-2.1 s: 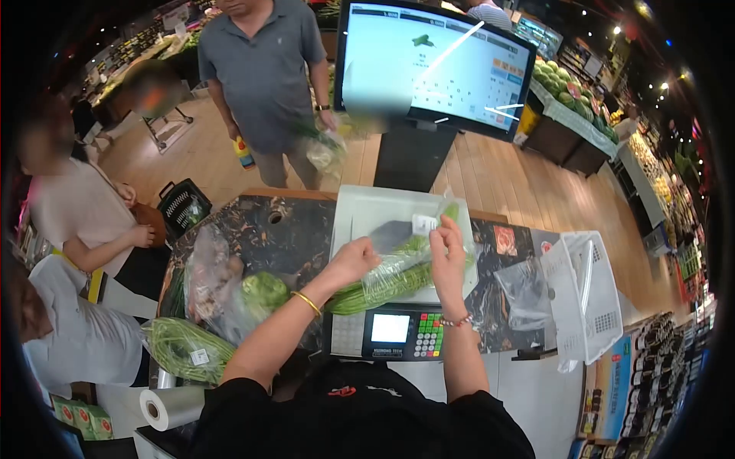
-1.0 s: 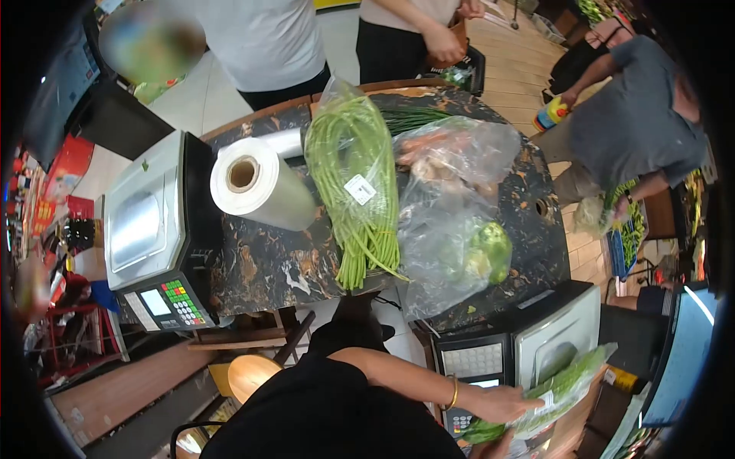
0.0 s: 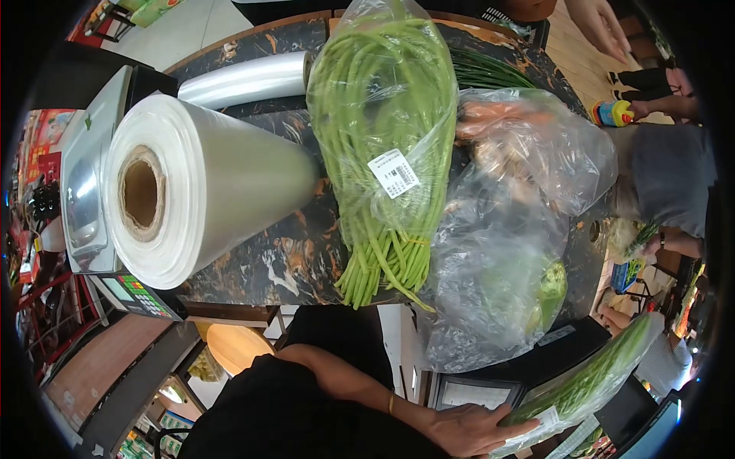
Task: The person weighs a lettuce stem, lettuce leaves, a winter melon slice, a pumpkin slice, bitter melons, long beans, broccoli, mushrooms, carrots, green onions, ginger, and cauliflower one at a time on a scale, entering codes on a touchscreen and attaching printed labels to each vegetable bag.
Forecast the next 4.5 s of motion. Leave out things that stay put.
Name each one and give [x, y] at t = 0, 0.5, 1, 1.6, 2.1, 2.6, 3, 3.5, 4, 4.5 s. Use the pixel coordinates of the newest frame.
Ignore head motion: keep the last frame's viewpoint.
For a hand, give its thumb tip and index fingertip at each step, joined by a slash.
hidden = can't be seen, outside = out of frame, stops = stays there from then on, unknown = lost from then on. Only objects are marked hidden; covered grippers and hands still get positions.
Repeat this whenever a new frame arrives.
bag of bitter melons: [586, 388] [594, 289] [594, 268] [594, 268] [594, 268] [594, 268] [594, 268] [594, 268] [594, 268] hidden
bag of long beans: [385, 143] [385, 143] [385, 143] [401, 160] [577, 411] outside [572, 453] [437, 155] [385, 103] [385, 103]
bag of broccoli: [511, 287] [511, 287] [511, 287] [511, 287] [511, 287] [511, 287] [511, 287] [511, 287] [511, 287] [579, 360]
white printed label: [547, 418] [597, 295] [596, 292] [593, 286] hidden hidden hidden hidden hidden hidden
left hand: [488, 450]/[533, 421] [568, 365]/[582, 311] [382, 260]/[319, 193] [371, 275]/[337, 187] outside outside outside [363, 308]/[380, 243] [472, 347]/[532, 277] [492, 239]/[506, 202]
right hand: [489, 440]/[498, 432] [587, 366]/[574, 352] [536, 268]/[546, 221] [438, 136]/[435, 121] outside/[578, 421] outside outside [529, 244]/[532, 197] [547, 365]/[573, 338] [628, 415]/[632, 404]

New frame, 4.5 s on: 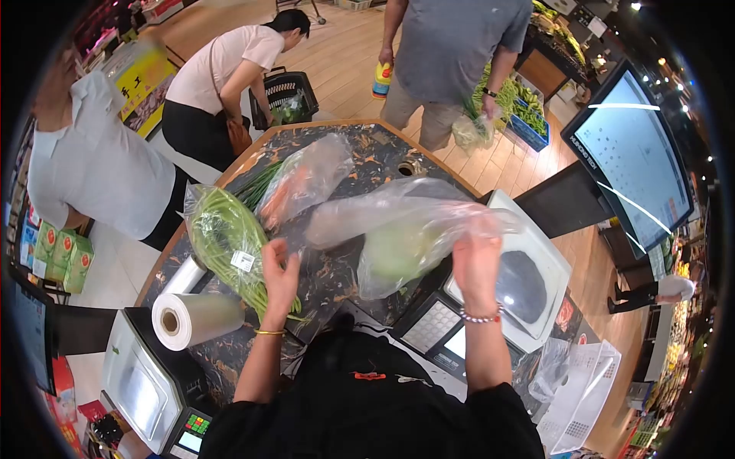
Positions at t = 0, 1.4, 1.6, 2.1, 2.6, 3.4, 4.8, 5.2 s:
bag of broccoli: [404, 243] [569, 305] [570, 305] [570, 305] [571, 309] [595, 321] [531, 296] [394, 231]
bag of mushrooms: [327, 224] [340, 252] [349, 253] [360, 256] stops
white printed label: hidden hidden hidden hidden hidden [624, 263] [531, 282] [363, 194]
left hand: [298, 255]/[286, 238] [346, 284]/[359, 276] [354, 294]/[365, 288] [353, 296]/[362, 294] [495, 326]/[514, 264] [590, 233]/[589, 241] [538, 292]/[535, 290] [344, 201]/[342, 201]
right hand: [467, 216]/[457, 209] [592, 359]/[604, 305] [647, 303]/[648, 288] [652, 169]/[659, 150] [575, 345]/[578, 339] [606, 319]/[638, 294] [548, 284]/[563, 272] [380, 321]/[383, 291]

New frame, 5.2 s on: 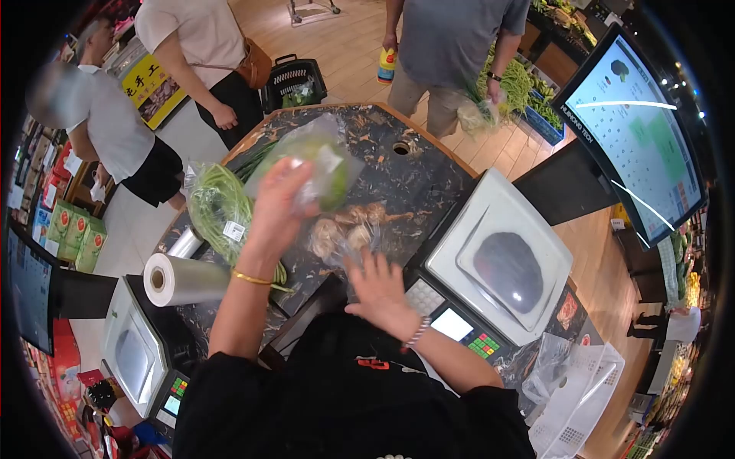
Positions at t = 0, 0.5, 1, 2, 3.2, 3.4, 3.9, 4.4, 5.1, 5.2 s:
bag of broccoli: [312, 172] [306, 202] [363, 220] [363, 220] [363, 220] hidden hidden hidden hidden hidden
bag of mushrooms: [348, 233] [477, 226] [531, 280] [531, 280] [531, 285] [538, 288] [550, 283] [534, 255] [520, 304] [513, 298]
white printed label: [327, 158] [314, 201] [336, 209] hidden hidden hidden hidden hidden hidden hidden
white printed label: hidden hidden hidden hidden hidden hidden [617, 214] [615, 306] [541, 325] [510, 309]
left hand: [306, 163]/[306, 163] [286, 203]/[287, 203] [302, 210]/[300, 189] [403, 300]/[411, 297] [504, 340]/[515, 278] [520, 349]/[533, 284] [554, 287]/[563, 270] [608, 251]/[610, 256] [493, 324]/[488, 323] [495, 326]/[492, 323]
right hand: [354, 293]/[357, 262] [582, 229]/[583, 204] [594, 297]/[603, 277] [646, 136]/[650, 121] [515, 356]/[522, 352] [502, 358]/[509, 352] [576, 277]/[603, 218] [585, 322]/[605, 308] [545, 330]/[550, 324] [516, 315]/[527, 310]

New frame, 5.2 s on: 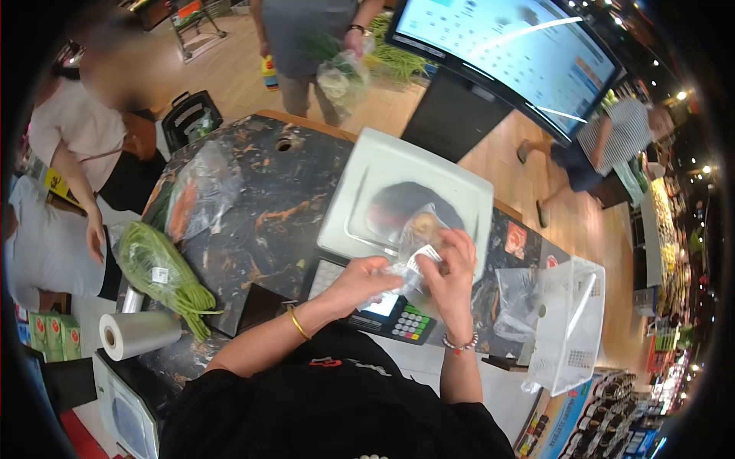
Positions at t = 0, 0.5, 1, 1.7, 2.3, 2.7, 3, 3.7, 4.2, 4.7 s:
bag of mushrooms: [423, 247] [213, 253] [200, 255] stops
bag of carrots: [197, 195] [197, 195] [164, 177] [429, 222] [454, 246] [454, 246] [454, 246] [456, 261] [450, 322] [187, 285]
loose bunch of green onions: [158, 207] [158, 207] [172, 182] [203, 154] [242, 198] [255, 243] [379, 205] [374, 216] stops
white printed label: [424, 258] [291, 249] [199, 240] stops
left hand: [401, 280]/[401, 279] [208, 277]/[207, 273] [170, 180]/[159, 173] [196, 165]/[190, 161] [218, 228]/[216, 209] [248, 275]/[240, 257] [383, 215]/[387, 168] [409, 333]/[426, 333] [457, 275]/[451, 282] [109, 211]/[116, 228]
right hand: [422, 262]/[433, 253] [218, 189]/[220, 167] [174, 133]/[172, 142] [411, 239]/[410, 217] [559, 93]/[558, 84] [555, 55]/[559, 58] [531, 238]/[534, 237] [506, 296]/[502, 294] [523, 210]/[539, 197] [574, 135]/[578, 127]

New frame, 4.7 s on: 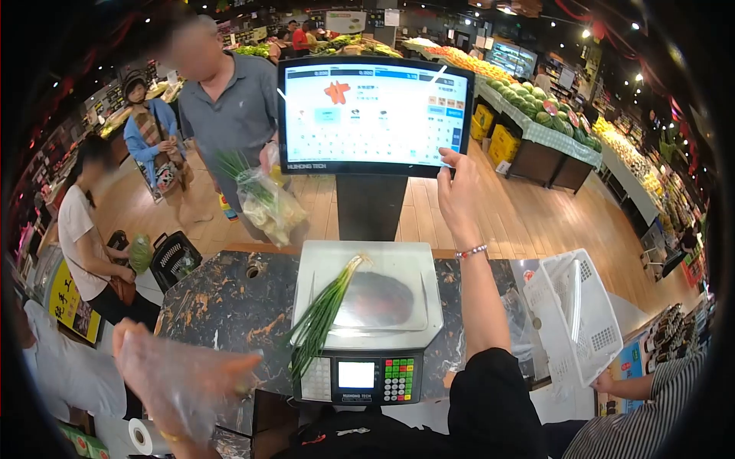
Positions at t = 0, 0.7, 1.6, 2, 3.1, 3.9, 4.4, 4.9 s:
bag of carrots: [189, 376] [230, 339] [232, 336] [232, 336] [220, 338] [212, 340] [223, 338] [233, 338]
loose bunch of green onions: [323, 312] [323, 312] [323, 312] [337, 302] [244, 368] [216, 351] [231, 372] [242, 363]
bag of green onions: [250, 186] [250, 186] [250, 186] [250, 186] [250, 186] [250, 186] [250, 186] [224, 261]
white printed label: hidden [230, 329] [229, 321] [229, 321] [222, 324] [210, 322] [224, 322] [230, 318]
white printed label: hidden hidden hidden hidden [226, 368] [200, 365] [220, 361] [230, 355]
left hand: [130, 329]/[136, 340] [215, 372]/[214, 375] [287, 358]/[265, 314] [331, 321]/[326, 295] [235, 354]/[237, 347] [231, 379]/[238, 377] [233, 379]/[234, 378] [234, 364]/[238, 363]
right hand: [446, 169]/[446, 160] [349, 153]/[342, 144] [362, 240]/[355, 231] [430, 353]/[432, 348] [244, 381]/[230, 366] [230, 370]/[200, 360] [226, 360]/[228, 356] [236, 270]/[246, 249]

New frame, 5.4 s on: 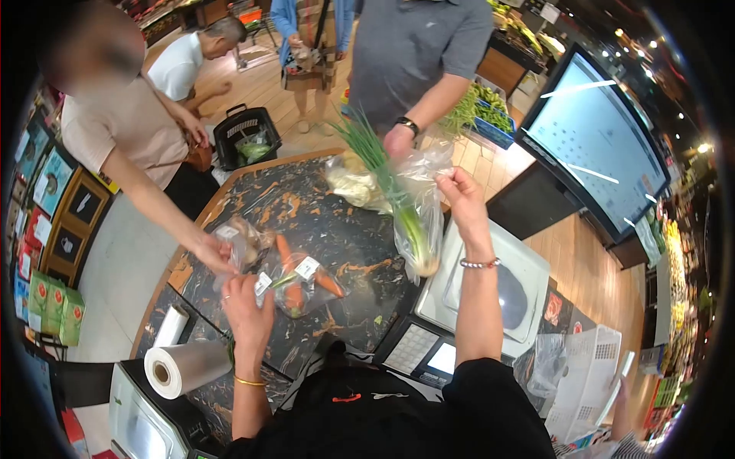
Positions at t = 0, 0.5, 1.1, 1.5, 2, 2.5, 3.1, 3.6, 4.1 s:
bag of green onions: [407, 212] [515, 282] [528, 288] [528, 288] [528, 288] [528, 288] [546, 297] [498, 292] [492, 304]
white printed label: [307, 267] [334, 264] hidden hidden hidden hidden hidden hidden hidden
white printed label: [262, 282] [285, 267] hidden hidden hidden hidden hidden hidden hidden
white printed label: hidden hidden hidden hidden hidden hidden hidden [564, 336] [554, 238]
left hand: [268, 294]/[255, 276] [361, 299]/[358, 290] [402, 312]/[399, 300] [437, 312]/[442, 294] [524, 301]/[543, 285] [530, 251]/[522, 223] [564, 271]/[580, 242] [495, 339]/[524, 341] [478, 365]/[503, 365]
right hand: [436, 178]/[434, 180] [541, 280]/[542, 271] [628, 199]/[630, 192] [633, 177]/[634, 166] [616, 147]/[622, 121] [589, 318]/[594, 308] [501, 361]/[503, 360] [555, 348]/[565, 336] [533, 269]/[560, 244]

